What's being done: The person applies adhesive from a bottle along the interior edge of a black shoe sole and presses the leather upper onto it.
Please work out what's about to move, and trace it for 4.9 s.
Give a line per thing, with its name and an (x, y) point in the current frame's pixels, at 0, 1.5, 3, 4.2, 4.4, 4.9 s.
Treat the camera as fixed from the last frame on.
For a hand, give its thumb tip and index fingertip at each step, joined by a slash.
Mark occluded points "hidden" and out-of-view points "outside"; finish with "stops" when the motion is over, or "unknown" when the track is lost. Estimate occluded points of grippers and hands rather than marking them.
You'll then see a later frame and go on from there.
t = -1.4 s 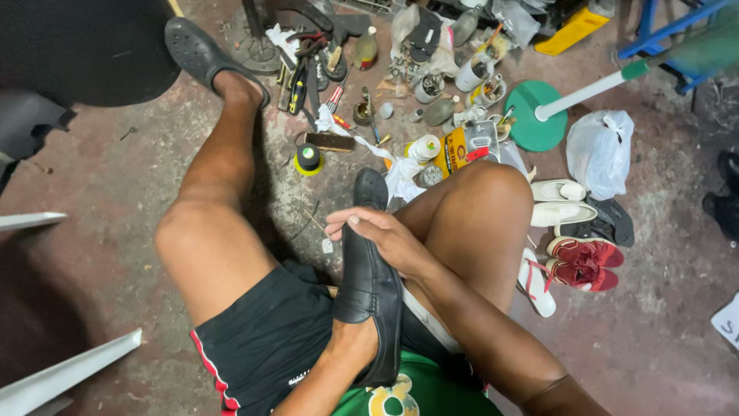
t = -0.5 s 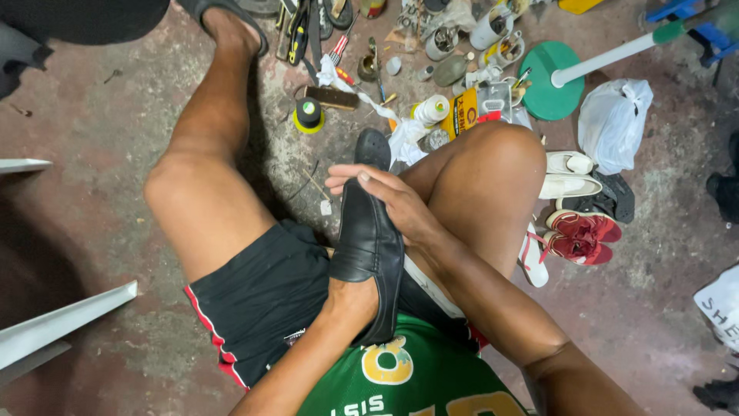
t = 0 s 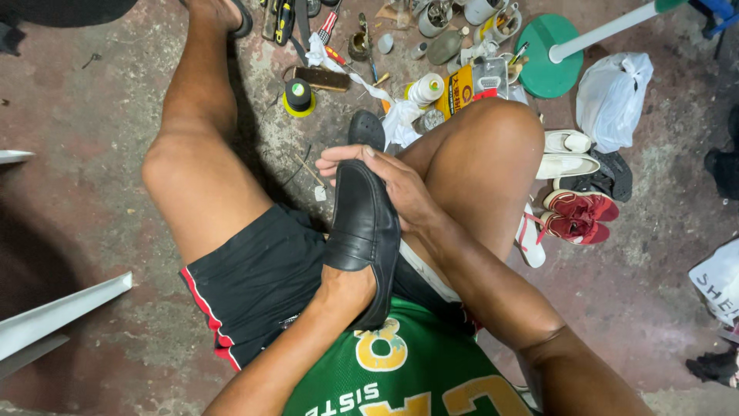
black leather loafer: (364, 231) (355, 254) (335, 256) (326, 242) (342, 240) (351, 253)
left hand: (381, 238)/(378, 223) (375, 250)/(373, 231) (238, 223)/(240, 207) (331, 238)/(303, 176) (335, 250)/(321, 198) (351, 246)/(340, 217)
right hand: (366, 148)/(326, 156) (347, 169)/(310, 159) (356, 190)/(324, 195) (375, 208)/(342, 189) (382, 209)/(359, 179) (393, 217)/(358, 206)

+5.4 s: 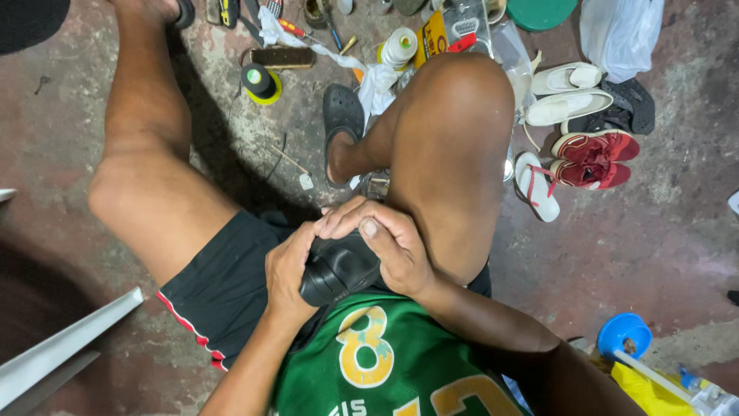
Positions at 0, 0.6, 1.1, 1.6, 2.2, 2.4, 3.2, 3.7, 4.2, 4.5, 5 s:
black leather loafer: (338, 268) (295, 220) (313, 165) (299, 184) (284, 184) (289, 194) (323, 252) (317, 275) (317, 272) (308, 273) (302, 246)
left hand: (344, 251)/(328, 224) (300, 204)/(287, 171) (329, 236)/(307, 189) (342, 258)/(318, 227) (309, 281)/(266, 224) (245, 267)/(213, 227) (149, 355)/(153, 318) (165, 352)/(162, 324) (179, 345)/(167, 317) (174, 335)/(172, 307) (151, 239)/(192, 210)
right hand: (367, 219)/(337, 234) (348, 223)/(312, 214) (377, 190)/(332, 191) (376, 192)/(338, 191) (345, 225)/(321, 191) (346, 239)/(330, 186) (383, 190)/(352, 188) (358, 199)/(324, 211) (361, 195)/(324, 217) (348, 195)/(311, 224) (332, 226)/(309, 274)

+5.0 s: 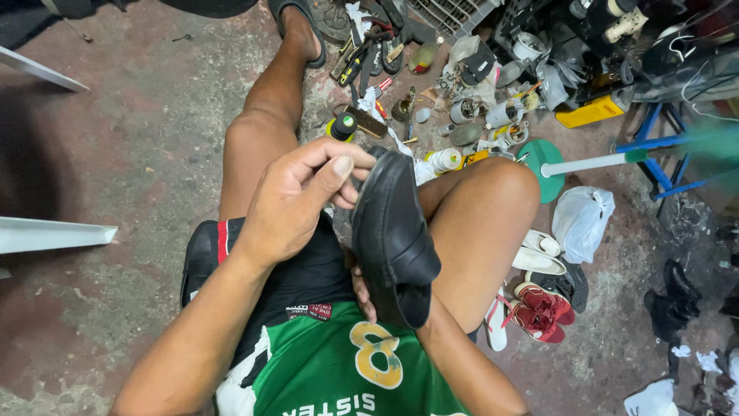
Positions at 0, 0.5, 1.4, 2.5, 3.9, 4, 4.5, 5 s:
black leather loafer: (393, 237) (401, 235) (396, 208) (384, 171) (375, 191) (381, 198) (382, 228) (382, 231)
left hand: (348, 164)/(370, 163) (366, 191)/(373, 153) (339, 172)/(350, 165) (367, 171)/(388, 174) (357, 225)/(366, 216) (359, 242)/(368, 229) (362, 267)/(370, 253) (356, 275)/(365, 261)
right hand: (387, 244)/(353, 273) (397, 247)/(361, 276) (403, 226)/(365, 218) (388, 227)/(378, 207) (417, 219)/(421, 186) (433, 210)/(436, 182) (436, 230)/(440, 212) (438, 226)/(439, 207)

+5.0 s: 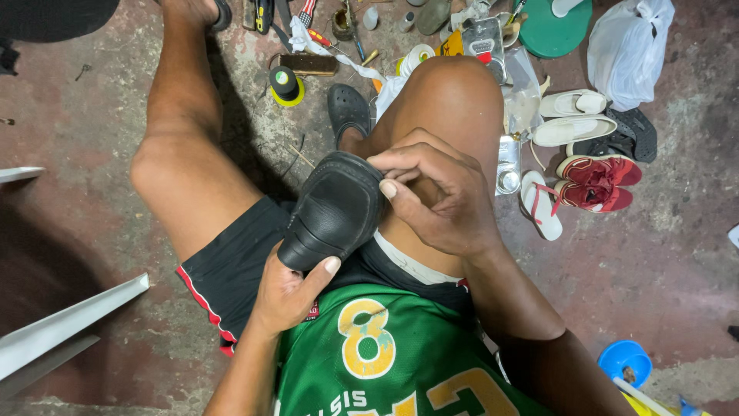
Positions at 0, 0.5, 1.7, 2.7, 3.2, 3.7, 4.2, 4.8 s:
black leather loafer: (333, 211) (328, 212) (313, 215) (356, 216) (360, 215) (330, 201) (105, 174) (124, 210)
left hand: (334, 260)/(340, 241) (330, 258)/(332, 234) (330, 252)/(333, 235) (345, 272)/(346, 244) (342, 273)/(350, 242) (307, 245)/(328, 203) (119, 273)/(116, 231) (136, 234)/(154, 224)
right hand: (386, 184)/(375, 163) (398, 191)/(379, 170) (386, 201)/(375, 171) (359, 180)/(375, 167) (347, 191)/(365, 160) (359, 227)/(351, 158) (413, 157)/(453, 95) (354, 171)/(361, 94)

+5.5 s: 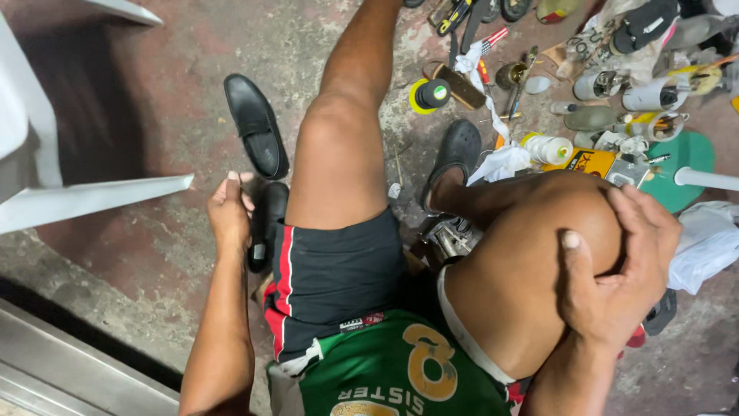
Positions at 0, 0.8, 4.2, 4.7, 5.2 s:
small glue-crusted jar: (512, 76) (512, 76) (512, 76) (523, 58) (602, 104)
left hand: (232, 175)/(250, 179) (362, 201)/(318, 143) unknown
right hand: (567, 232)/(608, 198) (539, 158)/(525, 151) (554, 83)/(560, 64) (525, 67)/(525, 40) (553, 120)/(614, 87)

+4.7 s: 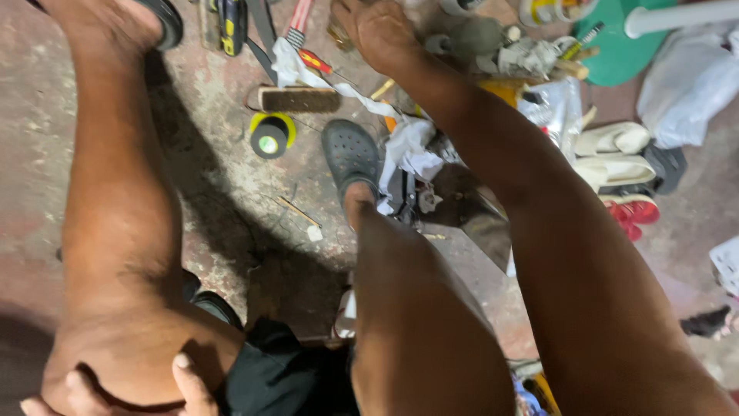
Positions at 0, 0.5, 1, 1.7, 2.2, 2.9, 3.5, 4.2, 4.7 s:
small glue-crusted jar: (343, 28) (356, 250) outside (253, 344) outside (349, 413) outside outside outside
dark round jar lid: (547, 156) (547, 156) (558, 133) (570, 106) outside outside outside (339, 110) outside
right hand: (355, 32)/(330, 2) (351, 336)/(397, 243) (506, 186)/(533, 125) (571, 106)/(566, 91) outside outside outside (331, 9)/outside (314, 12)/outside

